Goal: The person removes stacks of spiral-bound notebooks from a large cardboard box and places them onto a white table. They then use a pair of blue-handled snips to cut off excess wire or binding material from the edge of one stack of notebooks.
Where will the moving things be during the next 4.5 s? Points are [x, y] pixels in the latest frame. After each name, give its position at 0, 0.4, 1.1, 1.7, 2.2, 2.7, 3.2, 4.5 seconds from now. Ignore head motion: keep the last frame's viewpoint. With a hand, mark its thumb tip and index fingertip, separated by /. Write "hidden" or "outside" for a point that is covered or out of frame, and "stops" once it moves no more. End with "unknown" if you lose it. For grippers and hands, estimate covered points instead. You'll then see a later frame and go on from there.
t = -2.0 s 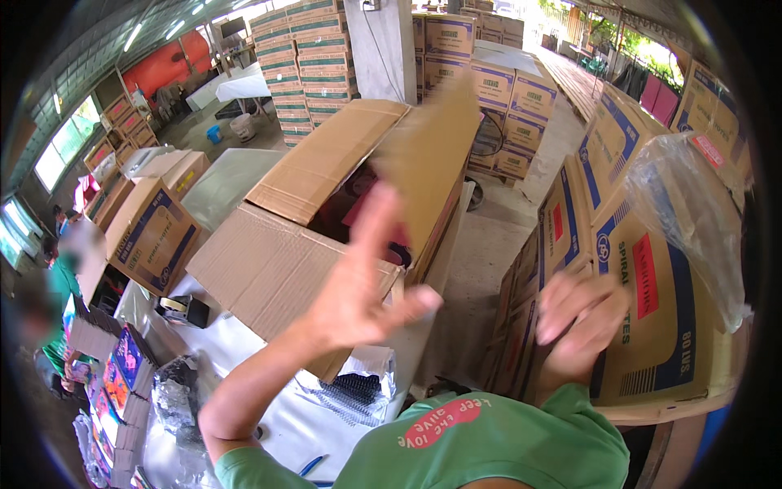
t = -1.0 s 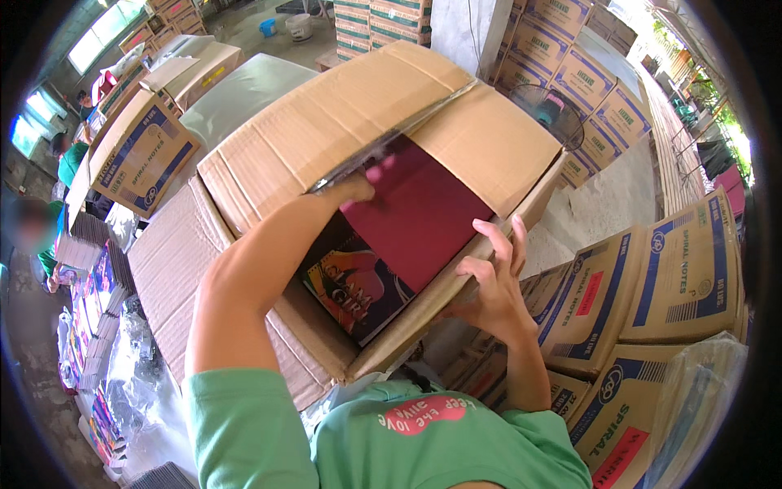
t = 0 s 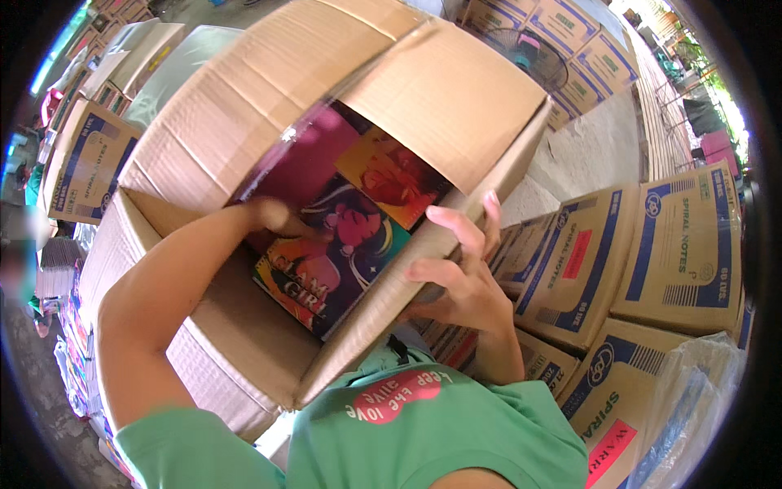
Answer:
large cardboard box: [336, 208] [326, 215] [309, 216] [316, 217] [315, 200] [357, 146] [395, 207] [395, 207]
stack of purple Glam Girl notebooks: [332, 254] [328, 254] [347, 282] [348, 276] [334, 267] [278, 237] [240, 191] [216, 425]
left hand: [339, 238]/[309, 227] [340, 215]/[343, 225] [360, 262]/[334, 226] [354, 246]/[351, 204] [335, 259]/[337, 228] [204, 234]/[241, 193] [130, 229]/[173, 167] [187, 450]/[193, 444]
right hand: [410, 309]/[406, 279] [405, 307]/[400, 275] [416, 297]/[428, 297] [426, 300]/[429, 315] [407, 300]/[413, 296] [402, 330]/[414, 263] [285, 321]/[409, 150] [210, 441]/[205, 435]

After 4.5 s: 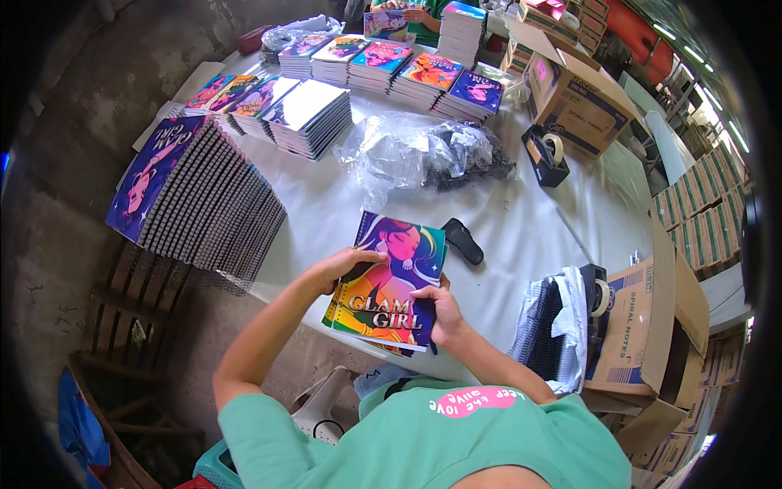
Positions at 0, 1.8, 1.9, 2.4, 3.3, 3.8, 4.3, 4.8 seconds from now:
stack of purple Glam Girl notebooks: hidden [610, 349] [610, 349] [591, 353] [605, 359] [603, 360] [605, 360] [660, 353]
left hand: [385, 256]/[387, 263] [624, 360]/[620, 353] [615, 359]/[610, 349] [607, 352]/[598, 335] [614, 359]/[596, 355] [605, 358]/[595, 351] [605, 359]/[590, 357] [650, 352]/[651, 334]
right hand: [415, 293]/[410, 281] [617, 394]/[636, 387] [620, 397]/[636, 388] [623, 402]/[633, 393] [617, 401]/[630, 393] stops

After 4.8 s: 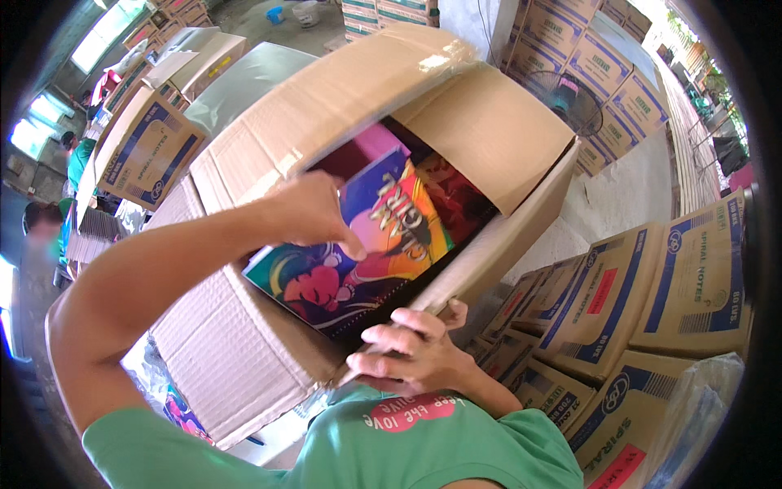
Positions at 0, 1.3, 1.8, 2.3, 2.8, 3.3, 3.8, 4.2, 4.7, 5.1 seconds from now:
large cardboard box: [367, 208] [317, 245] [317, 245] [317, 245] [395, 195] [382, 175] [381, 187] [372, 204] [377, 200] [380, 194]
stack of purple Glam Girl notebooks: [348, 248] [182, 423] [197, 427] stops
stack of orange-red notebooks: [455, 193] [455, 193] [455, 193] [455, 193] [455, 193] [421, 208] [436, 204] [441, 190] [449, 189] [439, 202]
left hand: [348, 256]/[338, 223] [173, 421]/[178, 416] [174, 424]/[168, 423] [265, 376]/[299, 280] [403, 194]/[430, 203] [359, 202]/[381, 207] [368, 194]/[395, 205] [378, 185]/[415, 194] [404, 200]/[423, 214] [412, 204]/[426, 213]
right hand: [364, 376]/[354, 364] [183, 421]/[184, 418] [203, 462]/[180, 437] [398, 397]/[410, 368] [377, 339]/[406, 303] [372, 340]/[388, 309] [400, 339]/[405, 327] [417, 335]/[422, 330] [406, 337]/[404, 330] [448, 298]/[449, 270]

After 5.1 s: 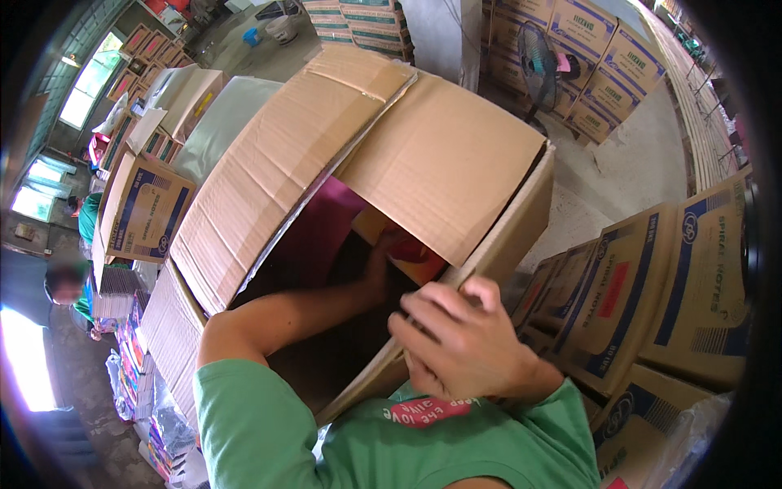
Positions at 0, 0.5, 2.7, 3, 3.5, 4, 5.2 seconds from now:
large cardboard box: [354, 232] [301, 235] outside outside outside outside [307, 269]
stack of orange-red notebooks: [401, 247] [397, 240] [121, 470] [124, 471] [171, 482] [196, 460] [197, 458]
left hand: [395, 231]/[414, 234] [376, 251]/[389, 249] [112, 464]/[120, 343] outside/[129, 443] outside/[197, 479] [217, 479]/[225, 466] [388, 244]/[395, 237]
right hand: [410, 353]/[408, 326] [550, 130]/[550, 59] unknown

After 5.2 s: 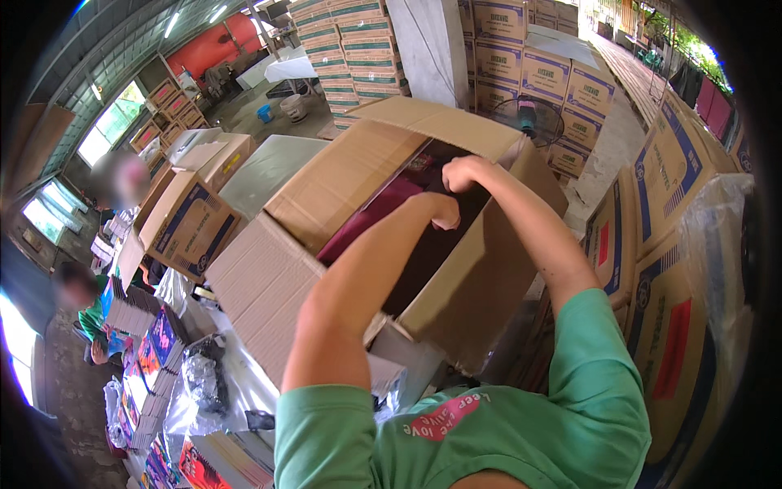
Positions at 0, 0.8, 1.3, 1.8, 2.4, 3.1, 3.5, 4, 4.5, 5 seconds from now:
large cardboard box: [385, 238] [409, 210] [382, 222] stops
stack of green and purple notebooks: [422, 169] [422, 169] [423, 199] [429, 194] [421, 192] [426, 111] [430, 69] [103, 419] outside [183, 477]
left hand: [439, 227]/[443, 227] [400, 225]/[387, 233] [395, 208]/[392, 222] [387, 208]/[385, 224] [384, 194]/[385, 215] [390, 97]/[402, 129] [400, 51]/[359, 85] [88, 393]/[98, 335] outside outside
right hand: [459, 187]/[451, 189] [473, 170]/[468, 178] [446, 198]/[449, 198] [451, 190]/[454, 195] [445, 160]/[447, 174] [464, 57]/[458, 79] [529, 19]/[503, 30] [138, 250]/[100, 78] [120, 387]/[125, 393] [146, 422]/[156, 431]

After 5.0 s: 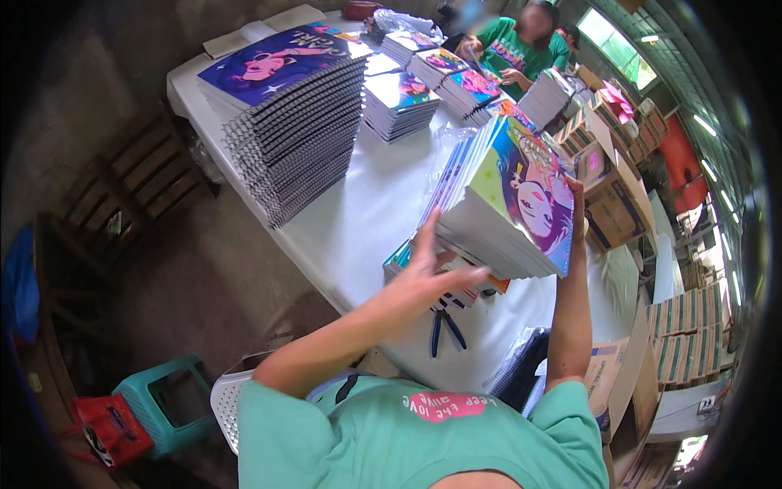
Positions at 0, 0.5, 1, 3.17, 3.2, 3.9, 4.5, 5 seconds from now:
stack of green and purple notebooks: [513, 202] [551, 191] stops
blue-handled snips: [444, 328] [444, 328] [444, 328] [444, 328] [444, 328] [434, 322] [369, 166] [364, 178]
white plastic stool: [230, 403] [230, 403] hidden [246, 371] [245, 368] [271, 346] [301, 320] [301, 320]
left hand: [481, 274]/[433, 217] [402, 292]/[404, 244] [373, 297]/[375, 273] [273, 352]/[258, 351] [272, 349]/[258, 349] [262, 348]/[256, 349] [261, 205]/[246, 169] [262, 192]/[264, 171]
right hand: [570, 174]/[538, 164] [596, 189]/[571, 181] [459, 299]/[478, 270] [437, 335]/[458, 319] [438, 336]/[459, 320] [429, 337]/[449, 321] [358, 173]/[363, 163] [357, 179]/[358, 170]

